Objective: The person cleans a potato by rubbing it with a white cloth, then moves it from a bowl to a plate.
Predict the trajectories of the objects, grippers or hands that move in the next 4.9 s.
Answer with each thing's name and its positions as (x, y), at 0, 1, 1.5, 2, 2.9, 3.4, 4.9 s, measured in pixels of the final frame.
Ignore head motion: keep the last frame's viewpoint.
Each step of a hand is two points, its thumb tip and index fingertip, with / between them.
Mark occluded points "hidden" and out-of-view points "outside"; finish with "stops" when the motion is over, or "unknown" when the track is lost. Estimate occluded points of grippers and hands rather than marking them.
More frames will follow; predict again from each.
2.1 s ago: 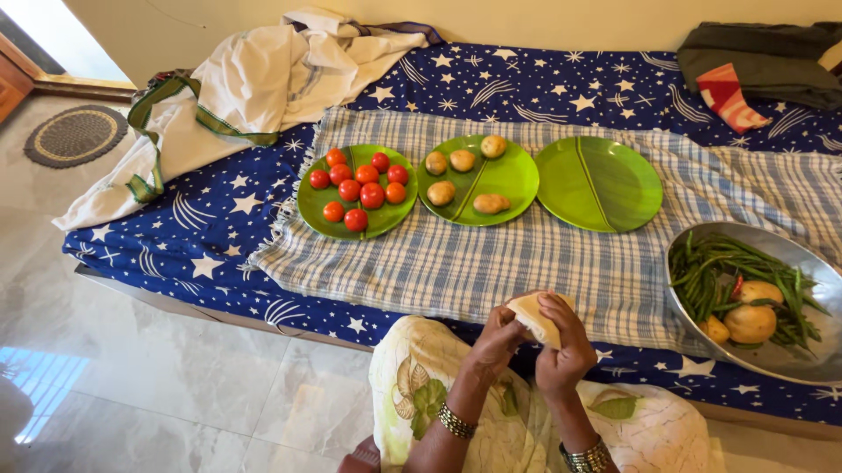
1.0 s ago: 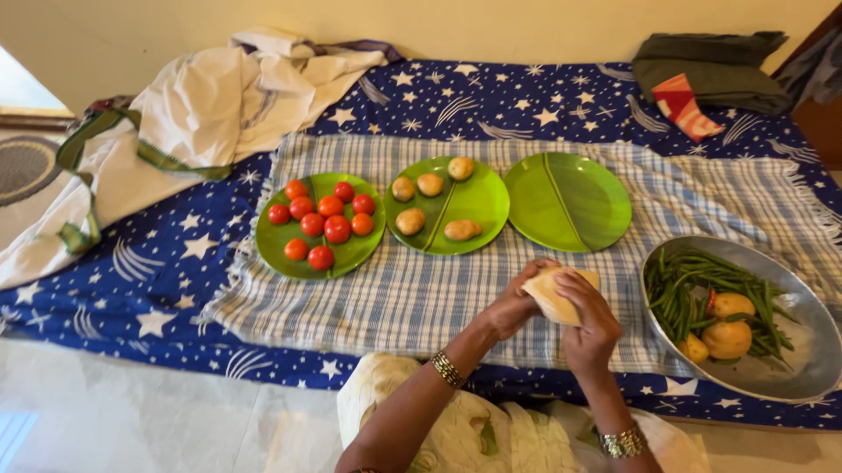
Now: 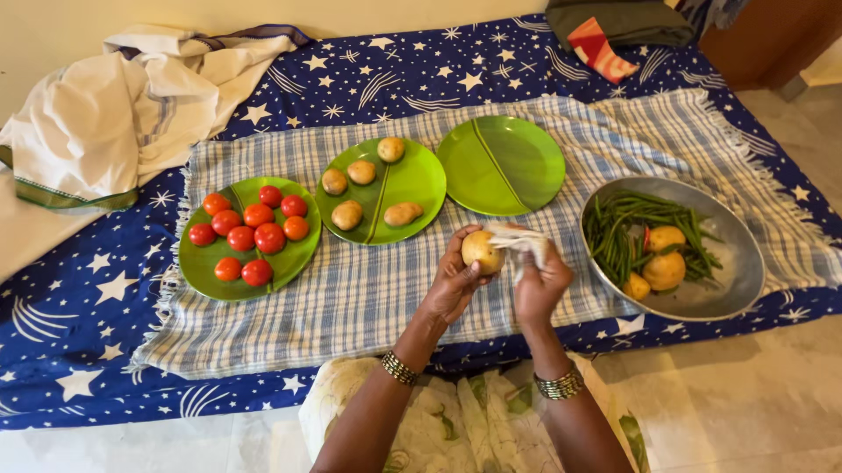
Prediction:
round yellow potato: (482, 251) (492, 282) (495, 273) (489, 273) (514, 307) (450, 254) (476, 276)
small folded white cloth: (522, 246) (523, 286) (495, 300) (520, 282) (550, 268) (509, 290) (518, 291)
left hand: (481, 261)/(476, 227) (510, 307)/(503, 267) (500, 290)/(502, 265) (502, 289)/(490, 261) (524, 334)/(517, 288) (455, 256)/(449, 240) (488, 289)/(480, 259)
right hand: (524, 241)/(519, 239) (528, 284)/(525, 273) (511, 303)/(489, 295) (527, 286)/(522, 274) (548, 278)/(550, 265) (519, 284)/(514, 274) (516, 286)/(522, 270)

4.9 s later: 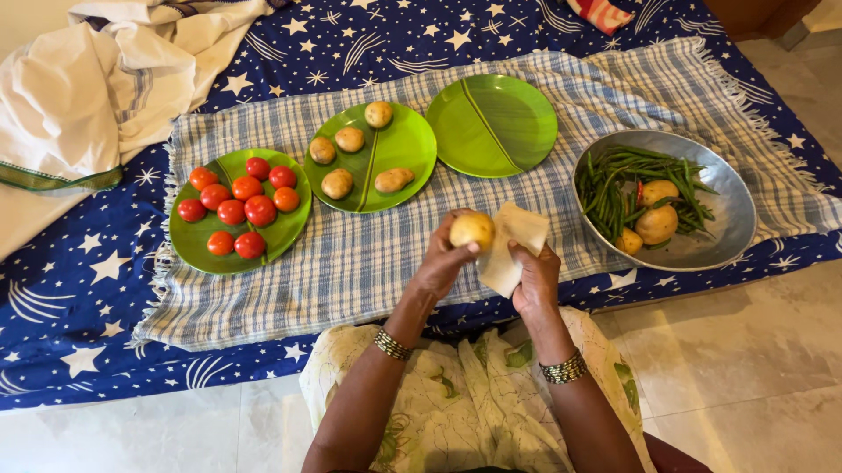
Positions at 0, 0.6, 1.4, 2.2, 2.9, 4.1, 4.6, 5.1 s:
round yellow potato: (471, 233) (456, 230) (446, 216) (446, 223) (460, 232) (466, 235) (458, 234) (480, 252)
small folded white cloth: (513, 247) (543, 243) (531, 241) (528, 246) (480, 244) (531, 234) stops
left hand: (483, 245)/(475, 216) (439, 215)/(462, 219) (439, 209)/(457, 210) (416, 212)/(450, 207) (438, 219)/(464, 222) (462, 227)/(463, 212) (453, 222)/(464, 212) (485, 244)/(492, 235)
right hand: (511, 243)/(517, 226) (541, 237)/(549, 221) (536, 234)/(537, 224) (523, 240)/(529, 228) (485, 246)/(485, 234) (526, 233)/(534, 222) (513, 243)/(530, 218) (511, 241)/(522, 222)

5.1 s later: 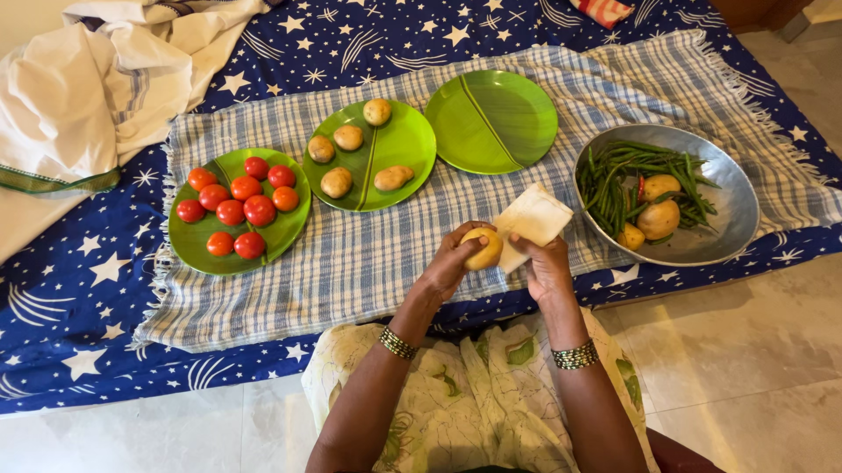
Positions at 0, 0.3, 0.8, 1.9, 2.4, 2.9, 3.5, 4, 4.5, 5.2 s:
round yellow potato: (482, 248) (489, 255) hidden (469, 223) (485, 234) (474, 224) (476, 233) (460, 220) (471, 227) (474, 233)
small folded white cloth: (531, 225) (538, 226) (455, 257) (475, 246) (506, 238) (556, 229) (514, 235) (490, 241) (482, 249) (480, 247)
left hand: (487, 241)/(493, 231) (494, 244)/(500, 237) (448, 218)/(469, 222) (471, 232)/(468, 210) (499, 265)/(486, 209) (485, 249)/(475, 206) (491, 253)/(483, 214) (466, 234)/(456, 207) (453, 221)/(484, 224) (459, 223)/(484, 226)
right hand: (513, 237)/(523, 217) (545, 220)/(541, 213) (449, 267)/(440, 264) (478, 250)/(466, 244) (512, 233)/(505, 222) (561, 221)/(552, 215) (520, 230)/(513, 222) (499, 237)/(493, 226) (482, 250)/(477, 240) (481, 247)/(480, 236)

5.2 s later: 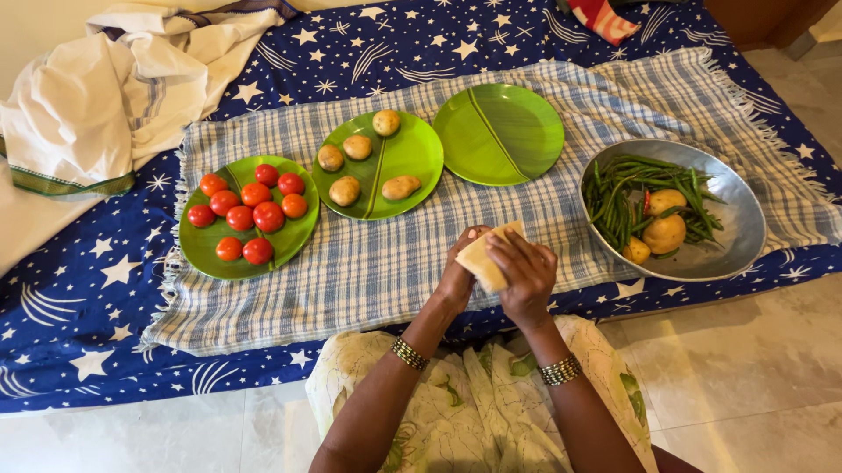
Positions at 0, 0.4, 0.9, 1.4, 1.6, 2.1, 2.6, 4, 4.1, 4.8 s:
round yellow potato: (483, 241) (484, 245) (481, 235) (482, 237) (483, 238) (484, 239) (462, 230) (492, 228) stops
small folded white cloth: (489, 255) (510, 249) (521, 239) (492, 253) (491, 249) (545, 236) (484, 260) (489, 258) (511, 250) (494, 267)
left hand: (469, 230)/(494, 234) (467, 229)/(485, 228) (469, 233)/(472, 218) (485, 251)/(478, 229) (485, 251)/(479, 231) (458, 228)/(487, 226) (440, 225)/(465, 223) (480, 232)/(496, 209) (498, 256)/(493, 210) (505, 262)/(499, 211)
right hand: (491, 254)/(490, 244) (510, 247)/(503, 247) (524, 240)/(524, 228) (508, 253)/(504, 242) (514, 252)/(503, 242) (544, 237)/(542, 229) (490, 256)/(485, 250) (480, 259)/(482, 247) (504, 251)/(507, 240) (491, 267)/(487, 257)

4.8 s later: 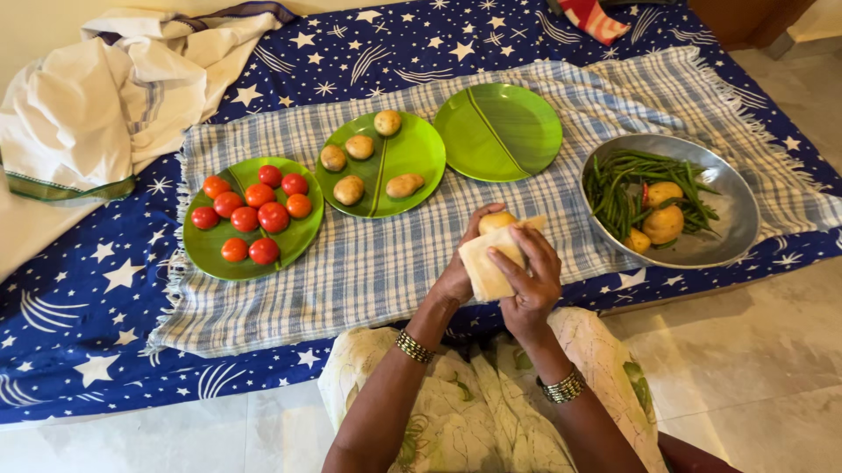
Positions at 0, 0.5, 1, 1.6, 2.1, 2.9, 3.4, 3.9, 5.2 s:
round yellow potato: (496, 225) (514, 238) (515, 242) hidden hidden (503, 248) (513, 248) hidden (501, 233)
small folded white cloth: (497, 259) (551, 245) (566, 235) (514, 245) (482, 261) (571, 238) (529, 244) (508, 249) (516, 247)
left hand: (508, 254)/(499, 206) (531, 259)/(516, 215) (534, 264)/(518, 220) (512, 252)/(510, 234) (465, 241)/(494, 238) (479, 233)/(503, 230) (502, 250)/(506, 221) (500, 246)/(504, 229) (511, 252)/(495, 217)
right hand: (495, 260)/(491, 249) (545, 242)/(545, 227) (567, 232)/(569, 217) (516, 251)/(517, 237) (467, 281)/(466, 274) (577, 240)/(575, 225) (532, 242)/(525, 234) (512, 260)/(500, 253) (518, 253)/(518, 238)

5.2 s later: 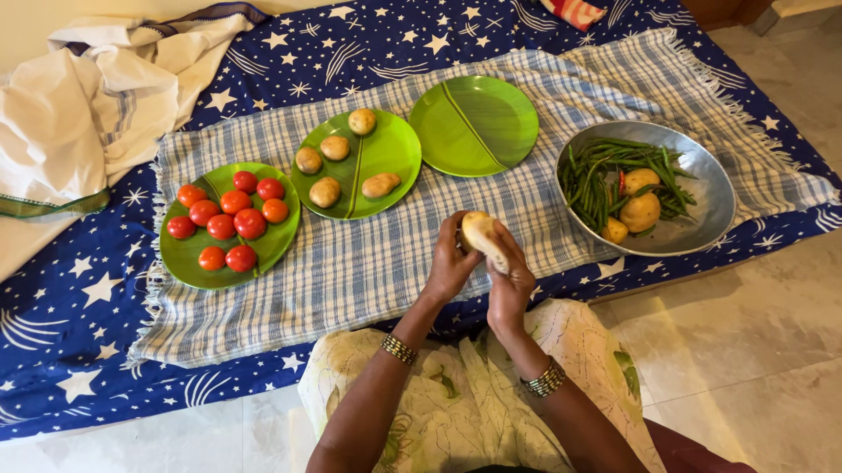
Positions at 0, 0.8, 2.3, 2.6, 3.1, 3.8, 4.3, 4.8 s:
round yellow potato: (476, 229) (465, 236) (476, 258) (480, 263) (487, 267) (466, 226) (473, 230) (491, 243)
small folded white cloth: (489, 243) (527, 237) (528, 247) (532, 236) (556, 225) (536, 239) (469, 264) (588, 238)
left hand: (487, 247)/(470, 213) (476, 234)/(467, 216) (473, 239)/(477, 236) (485, 239)/(483, 239) (479, 249)/(492, 245) (457, 228)/(452, 202) (442, 229)/(468, 216) (484, 244)/(485, 211)
right hand: (492, 249)/(491, 233) (536, 228)/(530, 214) (537, 234)/(530, 221) (528, 242)/(532, 207) (571, 221)/(569, 195) (558, 232)/(546, 203) (467, 266)/(455, 256) (593, 234)/(587, 215)

